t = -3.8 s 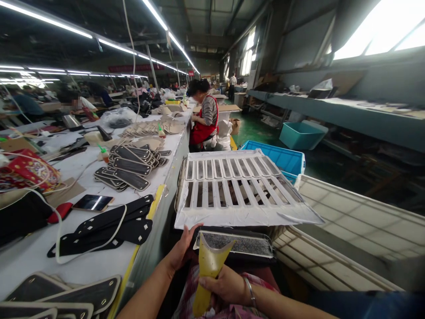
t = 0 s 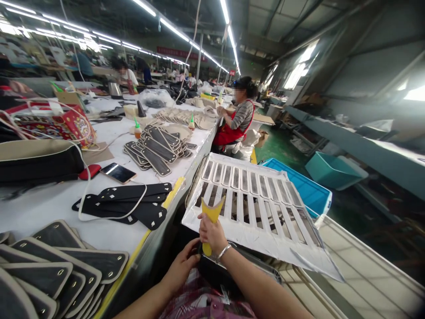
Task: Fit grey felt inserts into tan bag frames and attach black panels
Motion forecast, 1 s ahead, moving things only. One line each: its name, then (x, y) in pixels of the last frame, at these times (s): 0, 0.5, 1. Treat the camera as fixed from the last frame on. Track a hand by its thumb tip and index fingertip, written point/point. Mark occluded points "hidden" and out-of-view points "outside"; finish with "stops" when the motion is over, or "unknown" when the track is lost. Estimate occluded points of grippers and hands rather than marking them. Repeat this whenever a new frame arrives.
yellow plastic scraper: (210, 223) (213, 227) (191, 227)
right hand: (207, 211)/(204, 217) (210, 215)/(205, 218) (190, 226)/(190, 228)

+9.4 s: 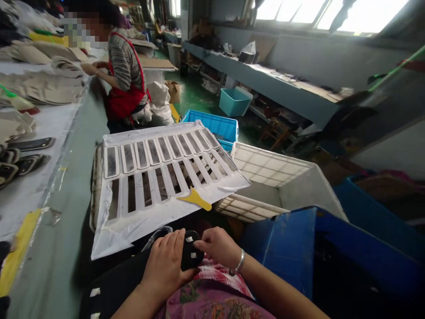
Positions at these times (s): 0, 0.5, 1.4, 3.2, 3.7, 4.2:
black bag panel with grey felt insert: (141, 273) (142, 275) (135, 279) (125, 267) (145, 282) (139, 285)
left hand: (192, 265)/(185, 231) (193, 260)/(187, 234) (56, 312)/(60, 316) (135, 255)/(137, 258) (113, 275)/(114, 267) (100, 273)/(114, 270)
right hand: (196, 244)/(204, 252) (197, 244)/(204, 252) (122, 302)/(118, 262) unknown

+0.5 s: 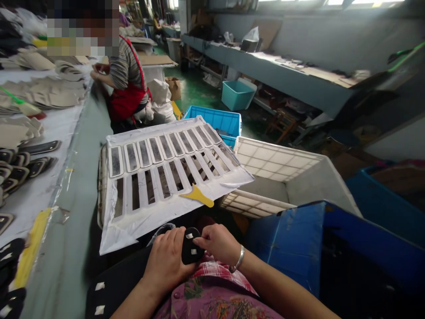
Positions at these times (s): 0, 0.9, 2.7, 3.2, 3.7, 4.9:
black bag panel with grey felt insert: (143, 270) (135, 274) (127, 263) (146, 277) (140, 280) (140, 279)
left hand: (193, 256)/(187, 231) (63, 304)/(68, 307) (136, 252)/(139, 254) (116, 270)/(117, 262) (103, 268)/(117, 265) (108, 264)/(113, 243)
right hand: (197, 240)/(204, 248) (122, 296)/(119, 258) unknown

